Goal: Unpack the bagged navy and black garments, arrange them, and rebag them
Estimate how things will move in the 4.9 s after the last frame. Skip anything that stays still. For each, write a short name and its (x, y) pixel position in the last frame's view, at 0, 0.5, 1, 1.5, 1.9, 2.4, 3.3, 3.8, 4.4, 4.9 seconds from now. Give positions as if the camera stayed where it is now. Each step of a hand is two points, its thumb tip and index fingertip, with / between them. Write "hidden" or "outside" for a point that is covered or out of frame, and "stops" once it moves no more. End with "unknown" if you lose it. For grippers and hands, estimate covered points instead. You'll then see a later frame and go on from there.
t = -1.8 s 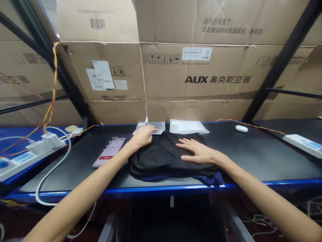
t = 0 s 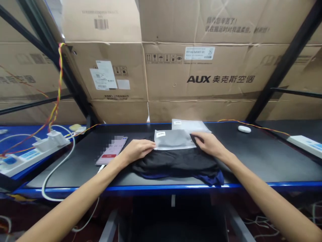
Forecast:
frosted plastic zip bag: (174, 139) (174, 138) (170, 137) (169, 136) (169, 134) (174, 134) (173, 135) (177, 128) (187, 125) (190, 126)
black garment: (175, 138) (175, 137) (171, 137) (170, 136) (171, 135) (173, 137) (173, 156) (173, 155) (172, 154) (183, 148)
left hand: (152, 148)/(156, 150) (153, 150)/(156, 150) (151, 146)/(151, 149) (145, 141)/(150, 141) (166, 147)/(173, 142) (173, 143)/(179, 134) (158, 156)/(174, 151) (154, 159)/(172, 157) (155, 153)/(171, 147) (178, 155)/(182, 143)
right hand: (195, 139)/(188, 135) (158, 151)/(161, 153) (174, 149)/(175, 152) (189, 144)/(193, 148) (187, 144)/(191, 149) (187, 146)/(190, 151) (190, 146)/(189, 144) (193, 134)/(187, 135) (201, 129)/(196, 126) (199, 149)/(193, 145)

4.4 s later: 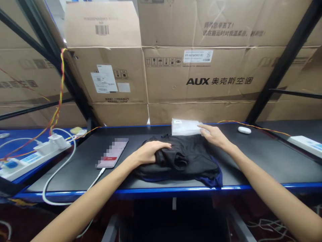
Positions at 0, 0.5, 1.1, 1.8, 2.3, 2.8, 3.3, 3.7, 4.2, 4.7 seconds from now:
black garment: (173, 156) (183, 150) (185, 147) (193, 151) (182, 148) (182, 150) (178, 148) (174, 149) (175, 149) (177, 150)
left hand: (156, 156)/(172, 149) (179, 157)/(183, 145) (178, 146)/(179, 142) (196, 151)/(193, 151) (166, 142)/(163, 146) (170, 159)/(177, 150) (155, 138)/(158, 130) (140, 148)/(140, 148) (151, 148)/(156, 142) (149, 147)/(152, 148)
right hand: (202, 130)/(196, 127) (200, 151)/(193, 147) (202, 156)/(194, 148) (200, 152)/(196, 142) (201, 155)/(196, 143) (201, 155)/(196, 144) (201, 155)/(196, 144) (201, 155)/(196, 144) (200, 152)/(196, 149) (209, 148)/(207, 147)

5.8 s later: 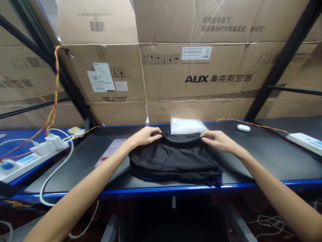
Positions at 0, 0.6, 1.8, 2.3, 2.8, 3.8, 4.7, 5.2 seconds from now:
left hand: (162, 136)/(162, 135) (166, 130)/(166, 128) unknown
right hand: (202, 139)/(200, 140) (202, 132)/(203, 132) (180, 152)/(176, 140) (181, 154)/(176, 140) unknown

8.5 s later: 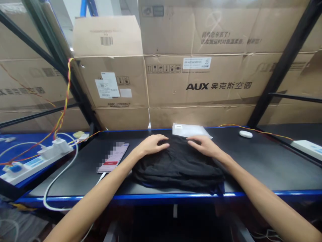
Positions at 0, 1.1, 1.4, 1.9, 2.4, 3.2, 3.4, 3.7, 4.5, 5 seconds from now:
black garment: (179, 159) (180, 159) (180, 160) (180, 163) (179, 152) (176, 147) (177, 148) (179, 148) (184, 149) (187, 149)
left hand: (169, 145)/(169, 139) (161, 149)/(167, 150) (160, 153)/(165, 148) (151, 165)/(151, 166) (153, 148)/(152, 147) (146, 148)/(143, 150) (150, 144)/(148, 145) (168, 142)/(167, 140) (172, 149)/(163, 152) (174, 146)/(169, 147)
right hand: (189, 142)/(185, 140) (201, 155)/(197, 155) (205, 153)/(200, 151) (209, 164)/(208, 167) (203, 155)/(207, 156) (168, 169)/(165, 154) (170, 170)/(166, 155) (183, 164)/(179, 151) (198, 161)/(194, 153) (203, 160)/(198, 151)

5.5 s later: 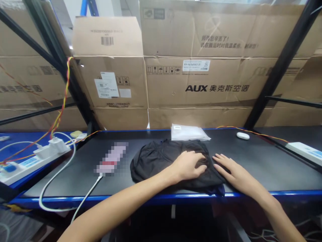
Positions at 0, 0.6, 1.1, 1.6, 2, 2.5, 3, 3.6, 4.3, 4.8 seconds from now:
frosted plastic zip bag: (189, 133) (189, 133) (189, 133) (175, 136) (171, 139) (172, 139) (172, 137) (172, 138) (168, 139) (172, 138)
black garment: (202, 159) (191, 156) (191, 156) (192, 156) (192, 155) (192, 153) (193, 147) (192, 147) (180, 147) (179, 151)
left hand: (207, 168)/(208, 161) (171, 163)/(171, 150) (173, 146)/(176, 141) (166, 148)/(169, 149) (168, 150)/(168, 147) (165, 149)/(166, 145) (161, 144)/(163, 144) (165, 147)/(169, 146) (167, 151)/(173, 147) (166, 147)/(170, 144)
right hand: (215, 168)/(210, 159) (191, 162)/(183, 149) (192, 172)/(182, 152) (195, 166)/(183, 152) (197, 166)/(184, 152) (197, 159)/(186, 151) (197, 150)/(189, 147) (194, 150)/(187, 143) (188, 153)/(176, 146) (183, 160)/(172, 150)

